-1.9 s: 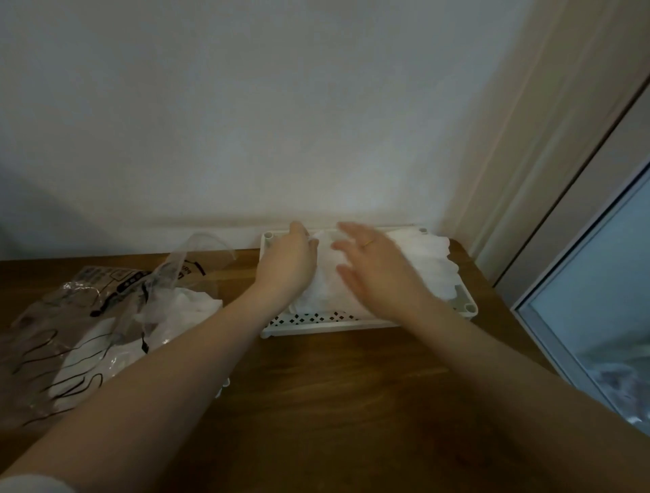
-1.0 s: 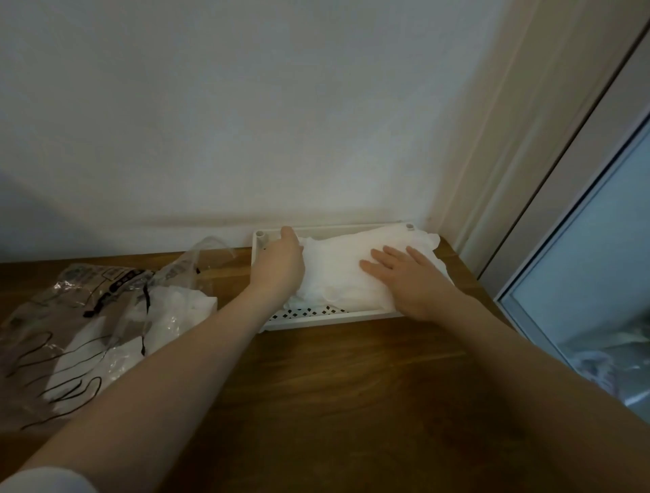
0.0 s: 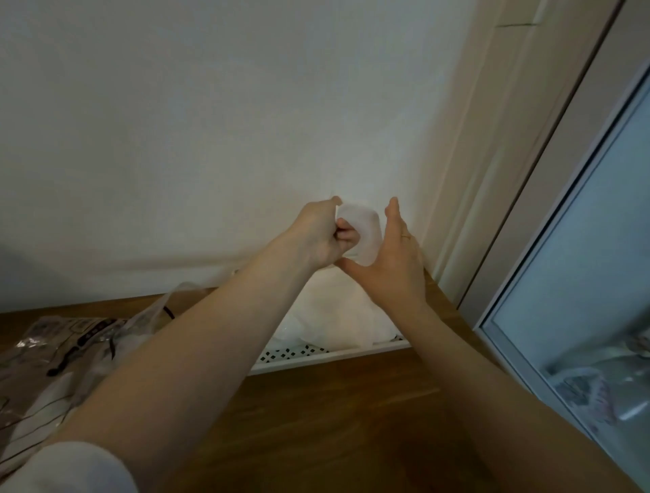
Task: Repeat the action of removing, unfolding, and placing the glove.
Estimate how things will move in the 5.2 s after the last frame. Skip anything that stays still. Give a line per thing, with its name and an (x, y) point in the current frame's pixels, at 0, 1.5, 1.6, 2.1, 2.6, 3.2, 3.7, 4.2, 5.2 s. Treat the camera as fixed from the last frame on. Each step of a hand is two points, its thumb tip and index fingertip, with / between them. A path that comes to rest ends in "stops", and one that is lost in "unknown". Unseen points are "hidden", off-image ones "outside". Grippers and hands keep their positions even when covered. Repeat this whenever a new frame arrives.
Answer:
clear printed plastic bag: (51, 378) (51, 378) (51, 378) (51, 378) (44, 397) (77, 397) (31, 414) (20, 394) (20, 394)
white disposable glove: (364, 236) (340, 299) (337, 295) (328, 309) stops
white disposable glove: hidden hidden hidden hidden (119, 457) (193, 459) (246, 376) (217, 443) (369, 369)
left hand: (341, 218)/(338, 212) (266, 303)/(276, 294) (259, 306)/(268, 292) (220, 317)/(236, 309) (169, 465)/(184, 385) (190, 465)/(196, 412) (143, 371)/(117, 399) (243, 376)/(247, 356) (331, 351)/(325, 307)
right hand: (333, 253)/(393, 199) (363, 318)/(355, 281) (358, 321)/(360, 285) (203, 377)/(198, 388) (157, 444)/(153, 445) (224, 421)/(237, 419) (292, 308)/(265, 312) (255, 304)/(245, 323) (326, 300)/(321, 305)

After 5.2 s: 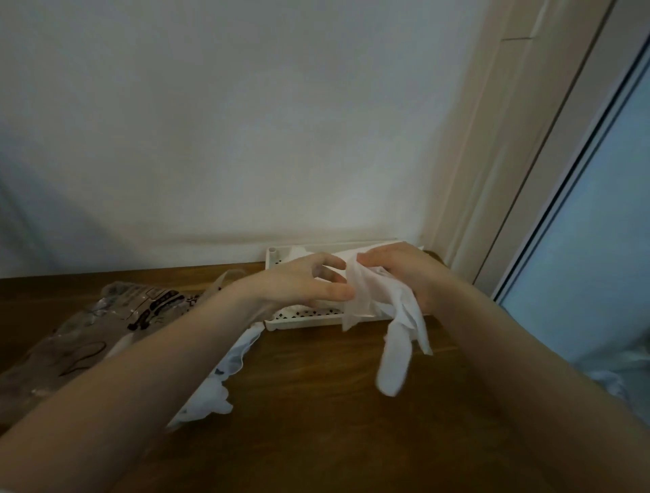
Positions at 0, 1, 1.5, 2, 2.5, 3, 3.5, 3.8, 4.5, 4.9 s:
clear printed plastic bag: (96, 341) (96, 341) (96, 341) (96, 341) (96, 341) (112, 351) (120, 362) (89, 368) stops
white disposable glove: (389, 303) (384, 253) (374, 265) (357, 270) (365, 268) stops
white disposable glove: hidden hidden hidden hidden (223, 344) (238, 357) (289, 308) (298, 329) (308, 307) (346, 319)
left hand: (358, 293)/(352, 266) (355, 204)/(341, 229) (339, 254)/(342, 258) (320, 284)/(318, 290) (301, 261)/(308, 252) (239, 382)/(247, 342) (241, 355)/(261, 330) (311, 342)/(310, 266) (283, 267)/(298, 261) (332, 267)/(332, 272)
right hand: (354, 258)/(349, 265) (410, 228)/(402, 232) (393, 271)/(396, 283) (346, 285)/(361, 254) (308, 281)/(300, 281) (260, 337)/(260, 346) (308, 265)/(301, 263) (313, 268)/(294, 274) (309, 297)/(303, 274) (341, 295)/(337, 305)

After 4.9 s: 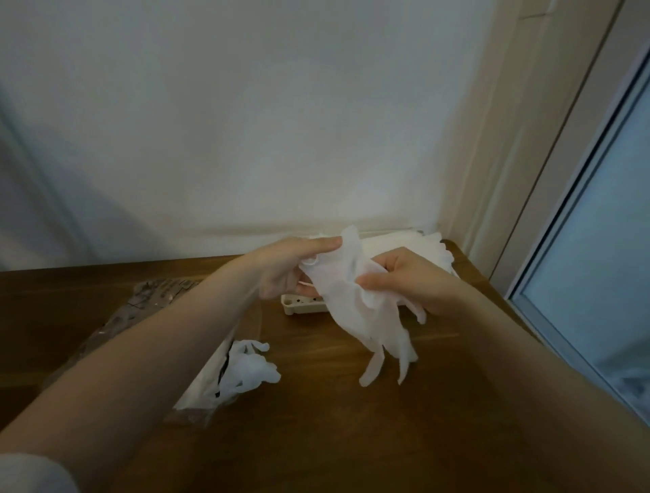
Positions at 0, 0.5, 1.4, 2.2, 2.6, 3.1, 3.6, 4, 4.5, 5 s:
clear printed plastic bag: (137, 310) (137, 310) (137, 310) (137, 310) (125, 349) (138, 356) (161, 357) (162, 346) (166, 342) (200, 359)
white disposable glove: (361, 300) (409, 200) (369, 257) stops
white disposable glove: hidden hidden hidden hidden hidden (255, 353) (265, 324) (260, 331) (248, 296) (298, 272)
left hand: (346, 248)/(346, 255) (366, 187)/(366, 201) (353, 271)/(323, 266) (339, 234)/(337, 227) (265, 286)/(254, 276) (259, 337)/(260, 333) (252, 331)/(245, 328) (244, 310)/(225, 331) (247, 279)/(249, 286) (288, 306)/(268, 325)
right hand: (355, 276)/(352, 286) (425, 189)/(425, 199) (362, 288)/(366, 248) (323, 281)/(327, 261) (256, 326)/(251, 330) (257, 321)/(255, 339) (290, 288)/(280, 293) (304, 315)/(300, 320) (266, 277)/(260, 280) (347, 235)/(330, 235)

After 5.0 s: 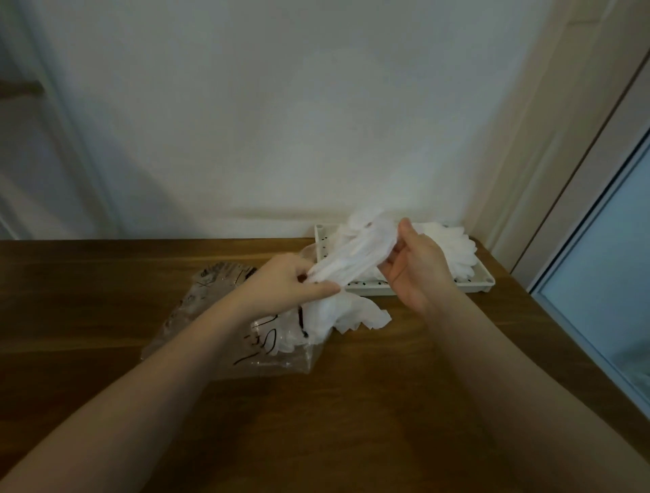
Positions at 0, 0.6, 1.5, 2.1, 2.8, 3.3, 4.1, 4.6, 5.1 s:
white disposable glove: (355, 252) (437, 265) (477, 175) (433, 217) (409, 228) (456, 208) stops
white disposable glove: hidden hidden hidden hidden (334, 323) (330, 318) (342, 302) (375, 267) (390, 263)
left hand: (341, 285)/(319, 303) (405, 247)/(402, 250) (402, 163)/(402, 184) (380, 247)/(386, 249) (360, 265)/(358, 266) (344, 261)/(345, 270) (344, 301)/(336, 293) (389, 281)/(369, 257) (372, 241)/(373, 244)
right hand: (397, 221)/(377, 221) (406, 248)/(380, 220) (461, 189)/(462, 192) (439, 229)/(443, 250) (416, 256)/(427, 235) (320, 296)/(337, 312) (352, 262)/(338, 269) (393, 227)/(380, 228) (422, 254)/(427, 224)

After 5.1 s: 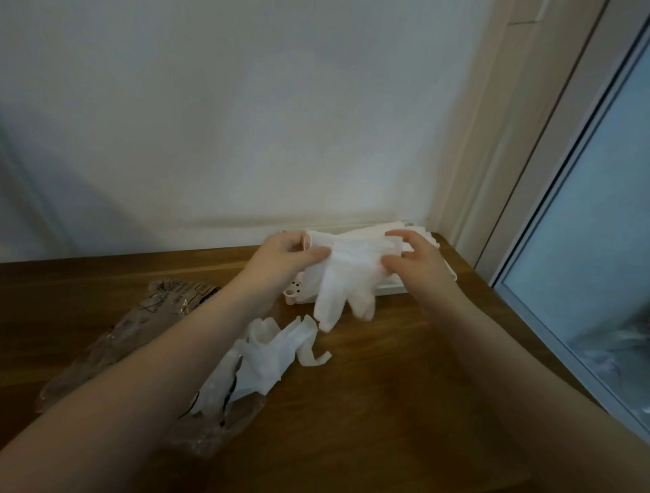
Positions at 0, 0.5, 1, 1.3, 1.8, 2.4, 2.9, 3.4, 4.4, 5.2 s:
clear printed plastic bag: (147, 330) (147, 330) (147, 330) (147, 330) (147, 330) (147, 330) (147, 330) (147, 330) (148, 368) (188, 378)
white disposable glove: (350, 266) (344, 279) (351, 263) (382, 233) (374, 237) (366, 244) stops
white disposable glove: hidden hidden hidden hidden hidden hidden hidden (293, 364) (291, 334) (337, 284)
white disposable glove: hidden hidden hidden hidden hidden hidden hidden hidden (253, 367) (289, 360)
left hand: (328, 247)/(331, 249) (362, 210)/(362, 226) (353, 183)/(346, 208) (356, 179)/(354, 198) (340, 215)/(335, 228) (333, 264)/(326, 268) (325, 226)/(337, 224) (313, 318)/(308, 318) (284, 321)/(290, 313) (273, 320)/(267, 340)
right hand: (381, 256)/(385, 225) (355, 253)/(340, 229) (375, 254)/(378, 256) (400, 216)/(394, 222) (388, 245)/(393, 251) (364, 260)/(377, 233) (357, 251)/(346, 247) (293, 345)/(293, 346) (298, 304)/(292, 310) (349, 244)/(335, 253)

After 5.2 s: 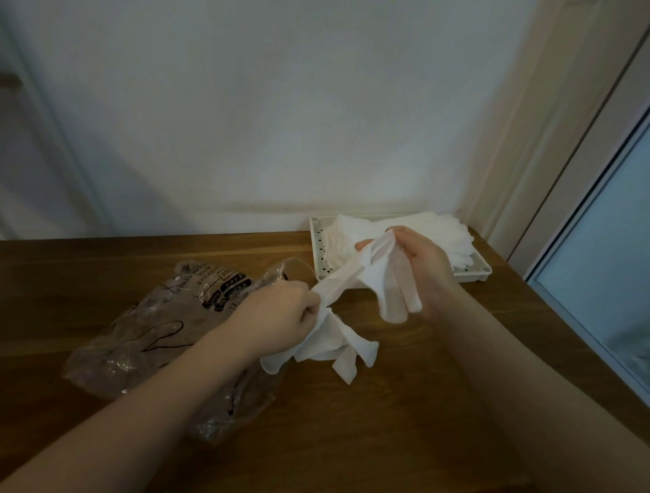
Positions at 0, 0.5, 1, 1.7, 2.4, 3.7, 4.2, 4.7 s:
white disposable glove: (376, 269) (399, 254) (383, 262) (418, 224) (436, 195) (396, 236) (405, 240) (405, 240)
white disposable glove: (323, 344) (317, 339) (317, 339) (317, 339) (317, 339) (317, 339) (317, 339) (341, 324)
left hand: (310, 303)/(304, 322) (375, 255)/(366, 238) (392, 223)/(394, 208) (392, 177)/(399, 189) (430, 134)/(417, 157) (356, 246)/(357, 247) (351, 235)/(365, 235) (348, 302)/(350, 274)
right hand: (389, 230)/(374, 238) (416, 225)/(405, 226) (416, 229)/(405, 231) (442, 214)/(435, 228) (457, 187)/(464, 194) (409, 250)/(416, 229) (341, 308)/(328, 292) (332, 298)/(331, 303)

